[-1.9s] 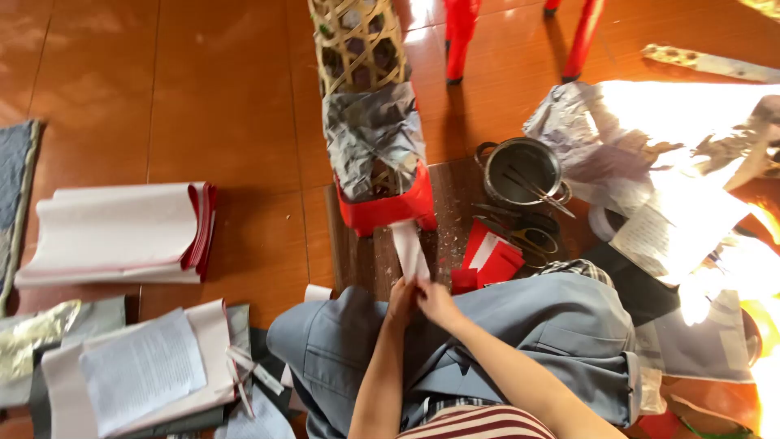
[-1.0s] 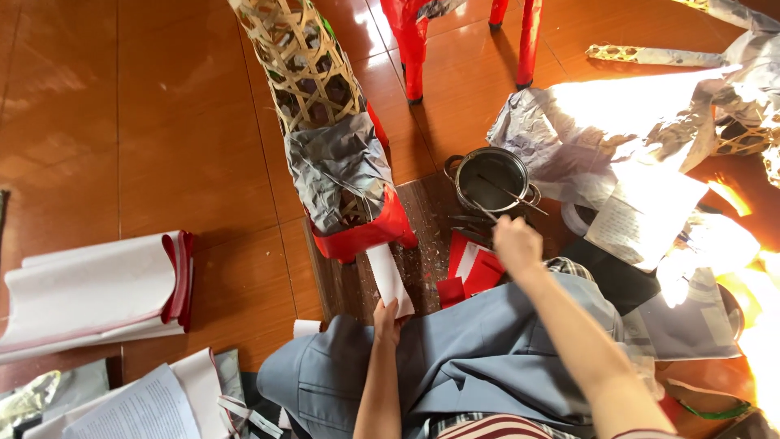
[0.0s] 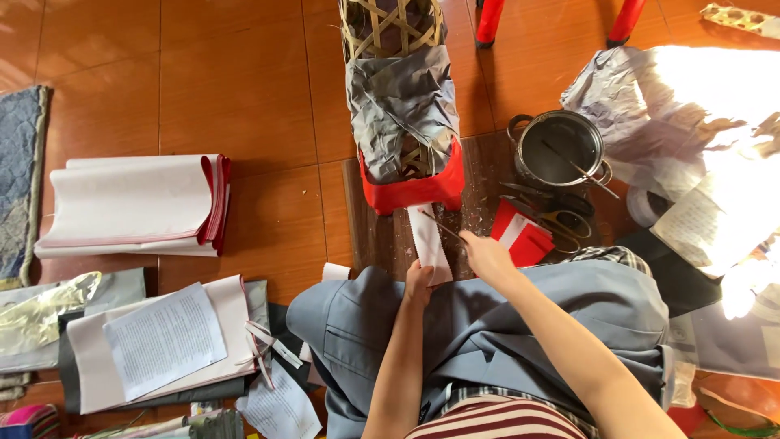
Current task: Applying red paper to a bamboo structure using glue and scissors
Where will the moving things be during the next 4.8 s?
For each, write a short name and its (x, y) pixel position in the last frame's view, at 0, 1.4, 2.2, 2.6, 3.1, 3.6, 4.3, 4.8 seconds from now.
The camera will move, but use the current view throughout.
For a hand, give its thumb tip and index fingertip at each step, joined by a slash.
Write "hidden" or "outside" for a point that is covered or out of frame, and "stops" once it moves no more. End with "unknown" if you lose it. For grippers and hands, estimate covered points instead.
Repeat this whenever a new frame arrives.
red paper strip with white back: (428, 243) (427, 244) (431, 249) (428, 242) (428, 249) (412, 240) (389, 173) (397, 184)
thin glue stick: (446, 228) (463, 247) (457, 245) (566, 176) (539, 181) stops
left hand: (435, 265)/(429, 252) (423, 253)/(425, 249) (429, 263)/(428, 256) (425, 256)/(424, 250) (415, 252)/(429, 255) (380, 260)/(375, 251) (317, 179)/(331, 182) (332, 169)/(345, 179)
right hand: (467, 245)/(460, 237) (501, 274)/(481, 250) (487, 277)/(469, 258) (575, 209)/(570, 195) (439, 259)/(438, 257) (470, 225)/(464, 223) (453, 156)/(446, 168) (450, 149)/(444, 164)

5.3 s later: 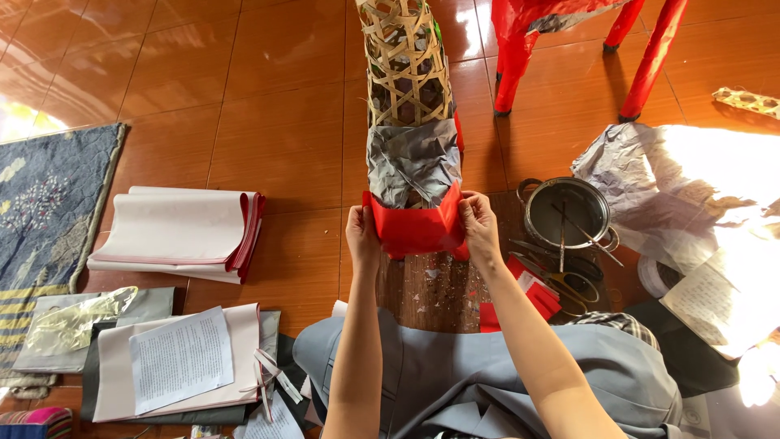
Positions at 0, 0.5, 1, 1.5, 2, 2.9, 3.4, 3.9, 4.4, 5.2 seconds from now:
red paper strip with white back and serrated edge: hidden hidden hidden hidden hidden (355, 304) (356, 311) (359, 284) (434, 320) (443, 323)
left hand: (364, 206)/(372, 215) (366, 205)/(370, 196) (371, 222)/(363, 198) (375, 218)/(366, 192) (304, 250)/(316, 231) (342, 294)/(341, 287) (346, 307)/(346, 300) (350, 294)/(331, 267) (422, 302)/(422, 275) (420, 297)/(431, 287)
right hand: (459, 199)/(459, 209) (461, 194)/(454, 180) (445, 219)/(452, 183) (451, 208)/(451, 175) (501, 220)/(500, 207) (461, 313)/(462, 305) (458, 312)/(461, 303) (439, 300)/(437, 298) (437, 317)/(439, 307) (448, 302)/(448, 290)

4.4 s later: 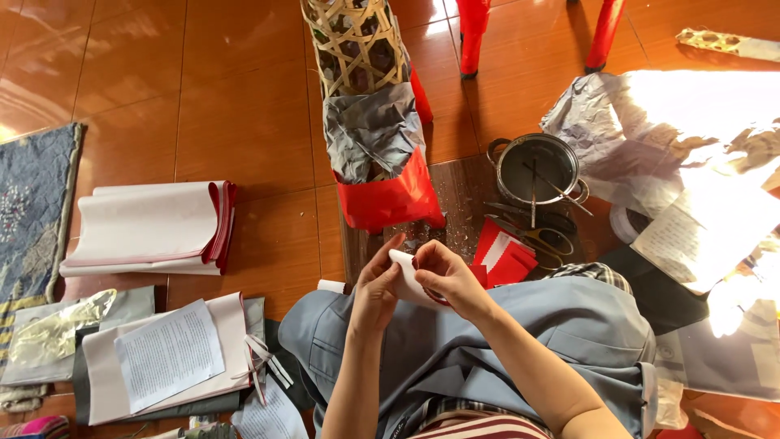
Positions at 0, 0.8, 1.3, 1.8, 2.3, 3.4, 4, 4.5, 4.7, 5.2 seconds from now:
red paper strip with white back and serrated edge: (412, 279) (421, 281) (418, 277) (419, 271) (423, 292) (362, 303) (383, 308) (387, 276) (394, 298) (397, 281)
gold-handled scissors: (536, 238) (536, 238) (536, 238) (536, 238) (536, 238) (536, 238) (536, 235) (503, 291) (486, 318) (463, 317)
left hand: (398, 263)/(397, 236) (397, 259)/(407, 248) (401, 263)/(412, 250) (402, 261)/(401, 243) (401, 263)/(404, 244) (316, 270)/(330, 261) (346, 280)/(359, 259) (375, 269)/(367, 242) (379, 274)/(374, 244) (394, 278)/(389, 248)
right hand: (413, 274)/(415, 265) (423, 259)/(423, 247) (420, 257)/(420, 252) (427, 250)/(424, 247) (419, 257)/(426, 257) (517, 251)/(511, 247) (559, 248)/(535, 220) (502, 330)/(490, 283) (482, 345)/(472, 322) (482, 328)/(448, 327)

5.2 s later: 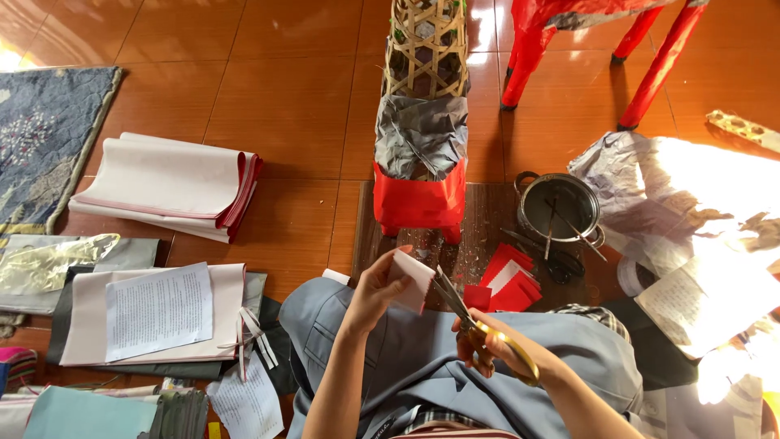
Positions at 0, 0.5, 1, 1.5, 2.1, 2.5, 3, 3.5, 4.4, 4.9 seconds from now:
red paper strip with white back and serrated edge: (412, 282) (428, 293) (425, 289) (430, 292) (390, 318) (379, 317) (409, 289) (427, 290) (397, 335) (446, 314)
gold-handled scissors: (473, 327) (465, 314) (482, 275) (463, 276) (456, 354) (458, 320) (464, 313) (466, 315) (516, 262) (526, 268)
left hand: (410, 278)/(410, 250) (426, 297)/(437, 277) (422, 287)/(428, 264) (409, 288)/(425, 301) (384, 273)/(403, 277) (383, 272)/(406, 296) (409, 277)/(397, 316) (417, 284)/(405, 308) (402, 299)/(420, 306) (448, 304)/(458, 316)
right hand: (493, 338)/(455, 334) (485, 314)/(443, 328) (467, 312)/(464, 279) (446, 300)/(458, 262) (443, 371)/(440, 337) (474, 347)/(441, 320) (476, 330)/(437, 314) (461, 312)/(453, 324) (506, 269)/(517, 263) (472, 265)/(452, 265)

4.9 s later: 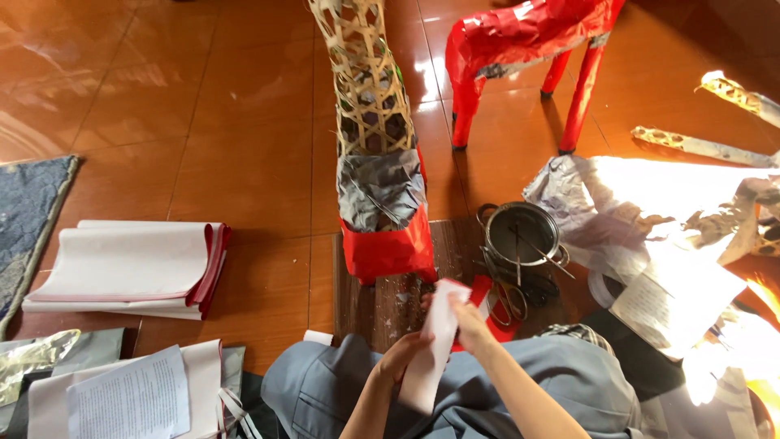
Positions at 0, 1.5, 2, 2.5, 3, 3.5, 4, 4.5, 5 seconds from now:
thin glue stick: (518, 255) (501, 257) (502, 286) (408, 284) (434, 334) (451, 339) (401, 276) (411, 277) (415, 287)
red paper strip with white back and serrated edge: (434, 345) (403, 310) (410, 309) (408, 308) (408, 313) (408, 307) (404, 301) stops
left hand: (434, 335)/(446, 346) (395, 321)/(394, 316) (414, 325)/(399, 315) (416, 326)/(405, 321) (413, 328)/(407, 329) (408, 321)/(400, 327) (411, 320)/(405, 326) (399, 329)/(405, 314) (403, 331)/(407, 316)
right hand: (451, 293)/(431, 296) (506, 288)/(501, 281) (519, 317)/(512, 316) (430, 302)/(421, 295) (466, 353)/(457, 349) (479, 364)/(472, 358) (422, 303)/(409, 293) (430, 301)/(417, 284) (437, 310)/(420, 291)

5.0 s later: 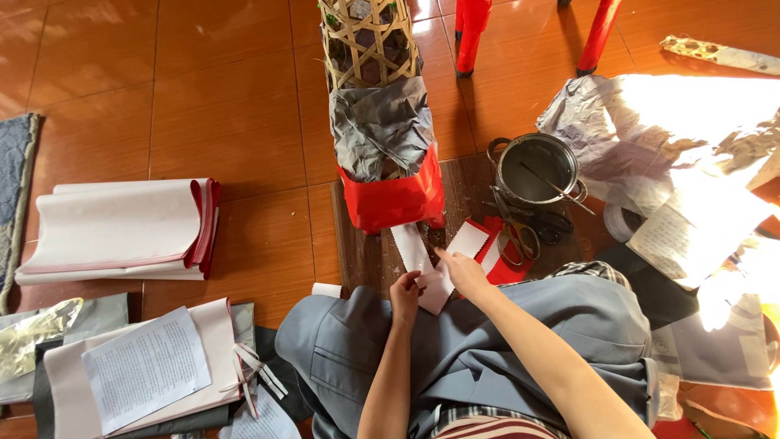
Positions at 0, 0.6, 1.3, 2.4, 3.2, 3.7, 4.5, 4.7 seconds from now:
thin glue stick: (429, 244) (418, 253) (549, 199) stops
red paper strip with white back and serrated edge: (413, 252) (412, 250) (427, 259) (383, 175) (385, 175) (385, 179) (383, 165) (410, 167)
left hand: (416, 285)/(420, 271) (420, 277)/(416, 275) (420, 275)/(422, 271) (313, 192)/(319, 194) (330, 187)/(339, 197) (333, 192)/(342, 199) (340, 185)/(331, 175) (337, 192)/(339, 177)
right hand: (452, 265)/(434, 246) (453, 279)/(442, 263) (492, 252)/(472, 220) (451, 158)/(448, 175) (437, 161)/(437, 178) (434, 161)/(436, 178) (435, 166)/(451, 137) (451, 159)/(457, 126)

